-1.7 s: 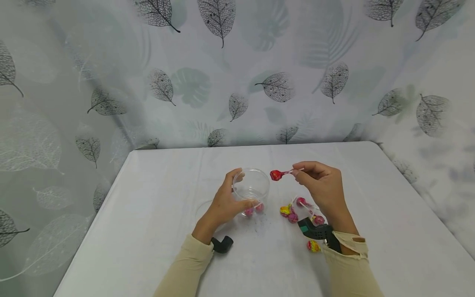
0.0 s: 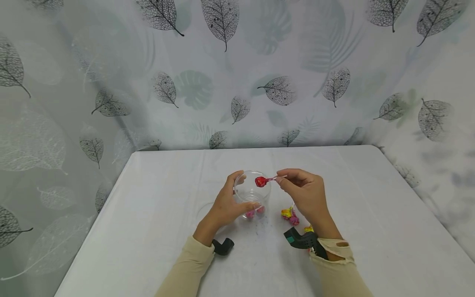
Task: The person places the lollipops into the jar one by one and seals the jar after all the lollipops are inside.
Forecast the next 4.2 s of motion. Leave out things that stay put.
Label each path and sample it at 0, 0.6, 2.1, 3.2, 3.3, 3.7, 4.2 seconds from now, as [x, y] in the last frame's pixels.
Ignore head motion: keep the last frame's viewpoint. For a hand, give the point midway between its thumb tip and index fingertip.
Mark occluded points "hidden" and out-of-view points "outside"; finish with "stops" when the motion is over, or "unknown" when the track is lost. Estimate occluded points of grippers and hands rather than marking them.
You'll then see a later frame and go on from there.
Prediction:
red lollipop: [260, 181] [257, 184] [252, 192] stops
yellow lollipop: [309, 229] [309, 229] [309, 229] [309, 229] [312, 233] [312, 233] [303, 220]
right hand: [280, 175] [274, 179] [290, 179] [315, 211] [314, 211] [316, 215] [315, 209]

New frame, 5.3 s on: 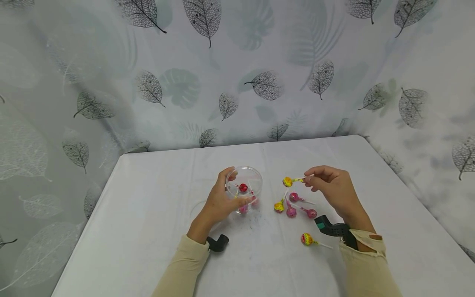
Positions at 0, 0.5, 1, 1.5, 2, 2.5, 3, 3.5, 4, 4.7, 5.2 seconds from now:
yellow lollipop: [288, 181] [288, 178] [285, 175] [281, 172] [274, 172] [268, 173] [261, 175] [256, 176] [251, 180] [247, 185] [246, 189]
right hand: [308, 175] [308, 170] [307, 166] [303, 163] [296, 164] [290, 165] [280, 166] [275, 168] [269, 173] [261, 176] [259, 178]

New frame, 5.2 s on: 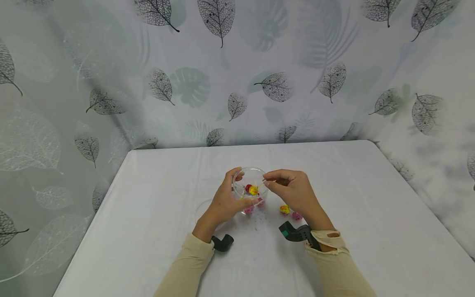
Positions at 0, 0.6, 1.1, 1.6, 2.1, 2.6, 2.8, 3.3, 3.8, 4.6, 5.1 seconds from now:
yellow lollipop: [285, 210] [285, 210] [285, 210] [285, 212] [281, 214] [278, 197] [279, 192] [280, 186] [281, 181] [278, 176] [276, 175]
right hand: [267, 180] [291, 183] [296, 193] [294, 194] [291, 197] [295, 187] [297, 184] [300, 177] [302, 172] [302, 168] [299, 167]

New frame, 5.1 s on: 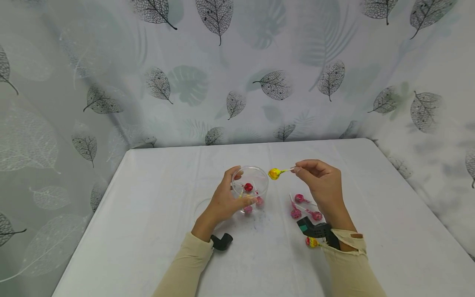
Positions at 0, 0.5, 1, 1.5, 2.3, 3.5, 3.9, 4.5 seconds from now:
yellow lollipop: [275, 173] [270, 173] [265, 174] [262, 176] [256, 180] [252, 187] [251, 194] [251, 194]
right hand: [298, 166] [294, 166] [289, 168] [284, 170] [276, 174] [271, 177] [271, 176] [289, 184]

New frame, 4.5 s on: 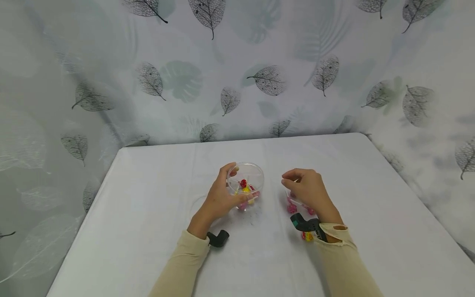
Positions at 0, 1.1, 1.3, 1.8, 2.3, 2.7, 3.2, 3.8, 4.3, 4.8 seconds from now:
pink lollipop: [311, 210] [308, 209] [301, 203] [294, 185] [292, 176] [291, 172] [287, 169] [284, 168] [278, 168] [274, 169]
right hand: [284, 180] [302, 193] [303, 189] [307, 174] [310, 166] [312, 163] [310, 161] [307, 159] [302, 159] [298, 160]

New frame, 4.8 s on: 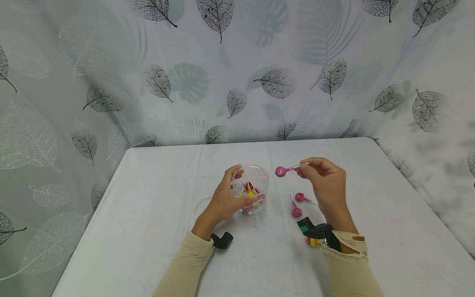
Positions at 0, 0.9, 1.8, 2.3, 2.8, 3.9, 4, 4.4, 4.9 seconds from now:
pink lollipop: [281, 172] [272, 175] [261, 180] [258, 184] [256, 188] hidden hidden hidden hidden
right hand: [304, 163] [295, 166] [280, 172] [275, 175] [270, 179] [310, 186] [311, 192] [311, 200] [310, 197]

